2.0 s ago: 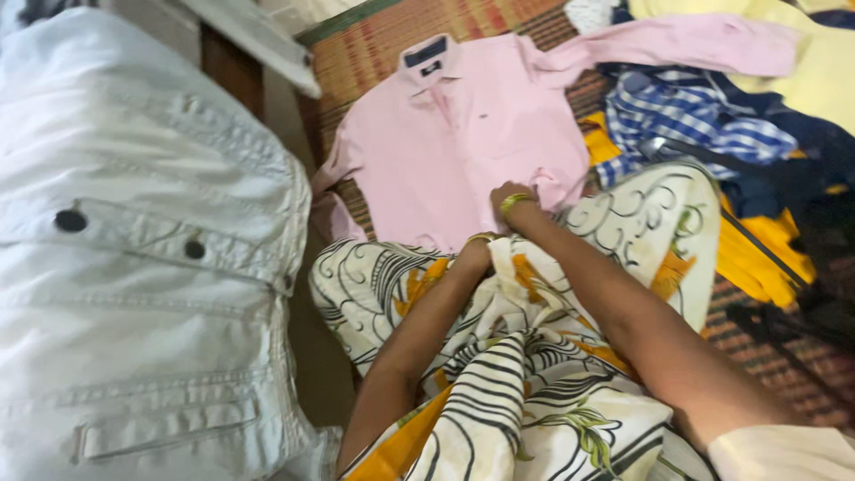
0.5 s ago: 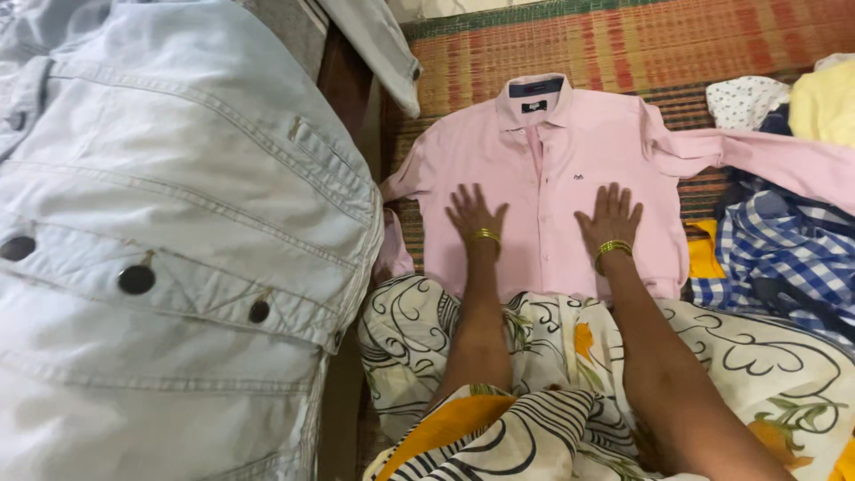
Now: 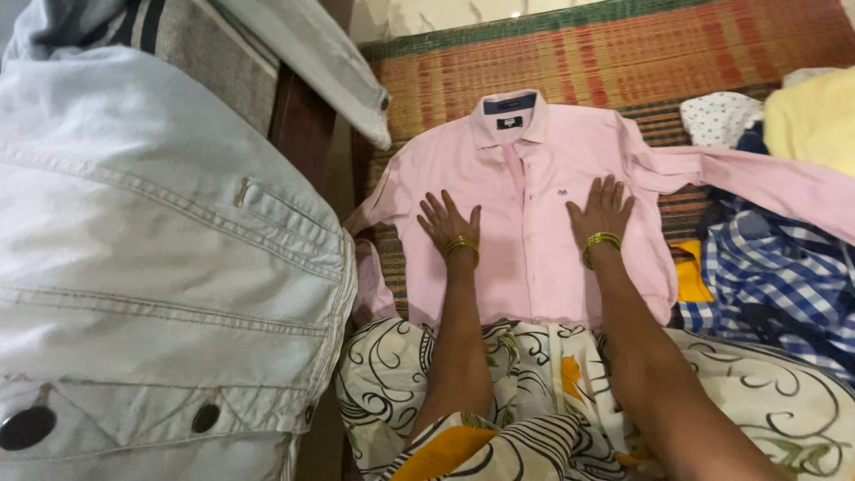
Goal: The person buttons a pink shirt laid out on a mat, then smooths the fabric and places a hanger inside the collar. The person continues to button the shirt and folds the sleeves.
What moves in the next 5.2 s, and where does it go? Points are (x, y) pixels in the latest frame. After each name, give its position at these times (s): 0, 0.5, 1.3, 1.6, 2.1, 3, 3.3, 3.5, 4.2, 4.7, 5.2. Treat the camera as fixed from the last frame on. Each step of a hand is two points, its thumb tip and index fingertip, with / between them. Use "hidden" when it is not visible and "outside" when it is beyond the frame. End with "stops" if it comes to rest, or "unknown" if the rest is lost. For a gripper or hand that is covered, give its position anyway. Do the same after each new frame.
left hand: (479, 208)/(442, 191) (446, 166)/(417, 149) (508, 188)/(485, 163) (508, 189)/(485, 164) (508, 187)/(486, 162) (509, 190)/(488, 165) (508, 188)/(488, 162) (508, 187)/(487, 163) (513, 190)/(484, 164) (546, 310)/(534, 258) (529, 350)/(525, 329)
right hand: (570, 204)/(602, 178) (574, 203)/(604, 177) (574, 188)/(593, 168) (547, 151)/(558, 125) (536, 138)/(531, 123) (519, 125)/(521, 125) (516, 143)/(524, 141) (511, 134)/(513, 128) (550, 182)/(564, 153) (578, 266)/(578, 243) (563, 337)/(566, 323)

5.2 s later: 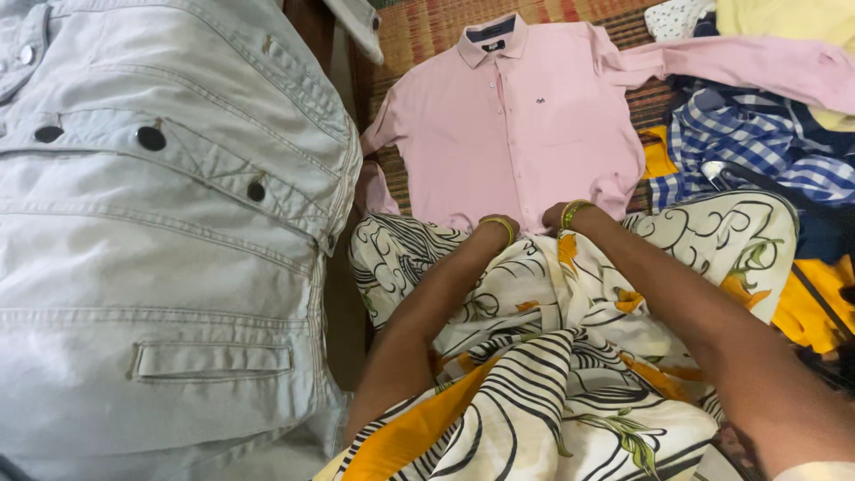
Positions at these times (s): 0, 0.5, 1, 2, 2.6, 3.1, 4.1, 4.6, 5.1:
pink button-up shirt: (510, 136) (509, 139) (510, 137) (509, 167) (511, 159) stops
black plastic hanger: (796, 207) (796, 207) (796, 207) (796, 207) (796, 207) (796, 207) (796, 207) (776, 229) (713, 112)
left hand: (516, 245)/(512, 233) (511, 236)/(511, 208) (457, 196)/(428, 178) (480, 220)/(471, 197) (499, 165)/(463, 137) (518, 166)/(504, 136) (515, 204)/(517, 171) (517, 205)/(519, 171) (531, 152)/(504, 116)
right hand: (546, 237)/(549, 229) (547, 219)/(549, 214) (618, 181)/(628, 160) (613, 184)/(611, 179) (542, 162)/(558, 131) (520, 171)/(522, 145) (683, 139)/(689, 120) (798, 268)/(812, 265) (766, 165)/(778, 152)

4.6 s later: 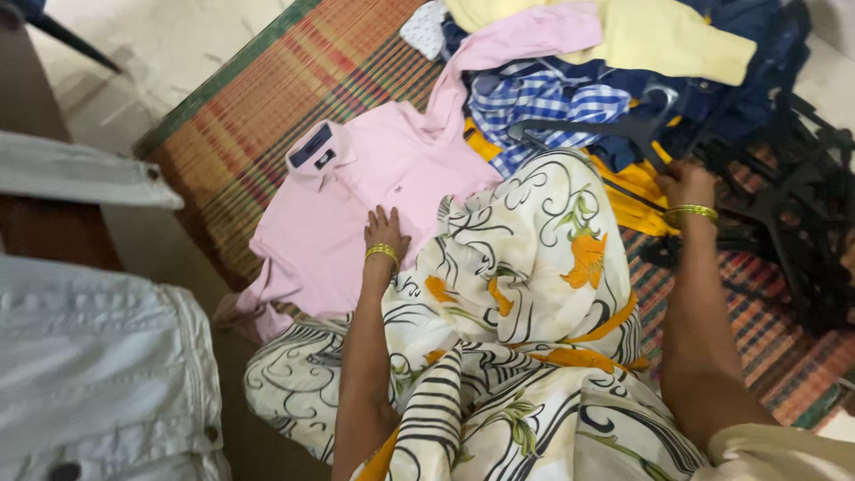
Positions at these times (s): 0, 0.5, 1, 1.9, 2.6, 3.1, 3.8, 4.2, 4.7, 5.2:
pink button-up shirt: (371, 207) (371, 207) (371, 207) (395, 214) (382, 201) (383, 211) (398, 209) (392, 214) (383, 209) (380, 207)
black plastic hanger: (625, 144) (510, 97) (329, 103) (362, 98) (318, 162) (322, 176) (284, 162) (285, 176) (298, 178) (292, 174)
left hand: (409, 240)/(392, 208) (385, 203)/(340, 182) (232, 192)/(237, 184) (326, 181)/(327, 177) (302, 164)/(302, 159) (349, 176)/(342, 163) (323, 153)/(320, 143) (320, 162)/(314, 156) (324, 164)/(329, 153) (391, 215)/(373, 209)
right hand: (658, 174)/(667, 165) (580, 125)/(583, 108) (408, 93)/(400, 78) (414, 89)/(415, 77) (363, 151)/(357, 144) (353, 162)/(351, 166) (358, 165)/(354, 160) (382, 140)/(376, 134) (350, 150)/(328, 133) (338, 150)/(333, 148)

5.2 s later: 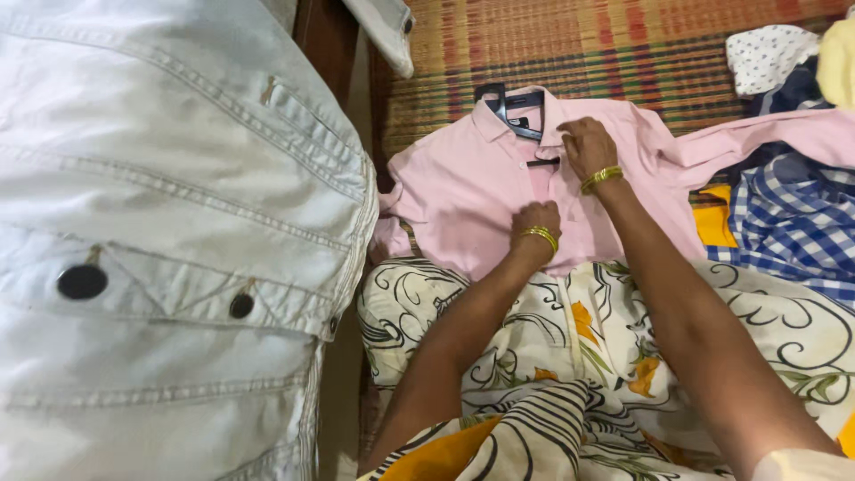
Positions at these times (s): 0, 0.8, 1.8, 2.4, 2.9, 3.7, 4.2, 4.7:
pink button-up shirt: (541, 207) (542, 213) (541, 184) (547, 201) stops
left hand: (559, 232)/(545, 212) (563, 258)/(551, 246) (567, 282)/(556, 258) (540, 215)/(536, 212) (542, 211)/(536, 199) (543, 196)/(539, 194) (541, 197)/(539, 195) (542, 198)/(543, 199)
right hand: (566, 135)/(562, 128) (544, 117)/(554, 104) (602, 212)/(605, 205) (560, 211)/(566, 210) (559, 210)/(567, 206) (555, 202)/(562, 202) stops

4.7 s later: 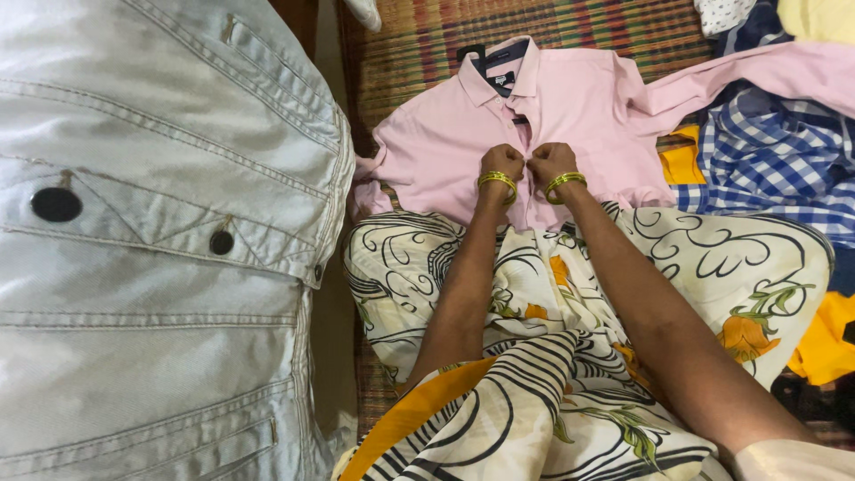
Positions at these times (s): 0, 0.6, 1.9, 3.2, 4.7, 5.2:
pink button-up shirt: (528, 156) (523, 156) (517, 153) (510, 164) (528, 178) (530, 176)
left hand: (519, 158)/(520, 159) (516, 157)/(515, 156) (522, 165)/(509, 145) (531, 212)/(527, 202) (514, 161)/(514, 156) (523, 163)/(513, 155)
right hand: (530, 162)/(533, 164) (527, 157)/(528, 160) (528, 155)/(528, 157) (458, 293)/(450, 280) (532, 158)/(540, 152) (539, 159)/(542, 158)

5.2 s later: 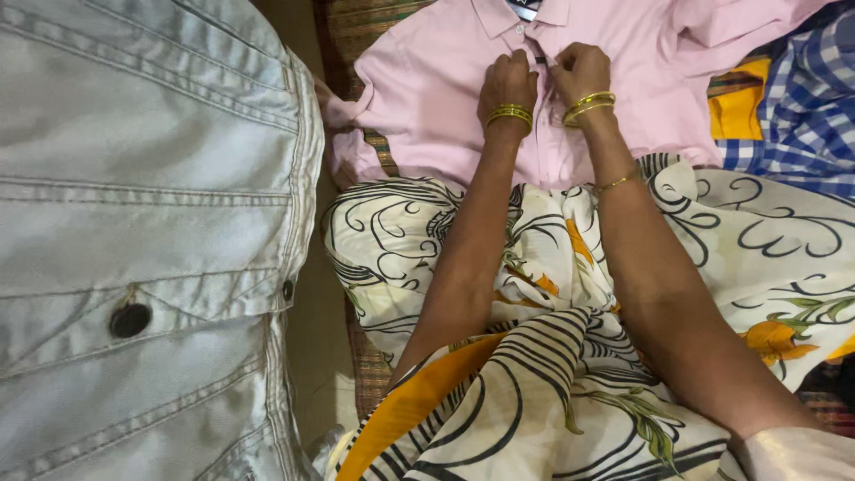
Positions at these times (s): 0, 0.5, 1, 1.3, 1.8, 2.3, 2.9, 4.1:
pink button-up shirt: (542, 91) (545, 89) (542, 90) (543, 91) (537, 89) (536, 90) (537, 89) (531, 110)
left hand: (536, 75)/(523, 64) (533, 72)/(524, 70) (540, 68)/(532, 69) (536, 68)/(532, 68) (533, 65)/(529, 67) (530, 64)/(526, 60) (531, 66)/(521, 50) (516, 62)/(518, 48)
right hand: (556, 65)/(560, 63) (552, 74)/(556, 78) (547, 66)/(553, 68) (547, 65)/(550, 67) (544, 68)/(546, 68) (544, 71)/(546, 70) (548, 65)/(550, 68) (533, 60)/(539, 48)

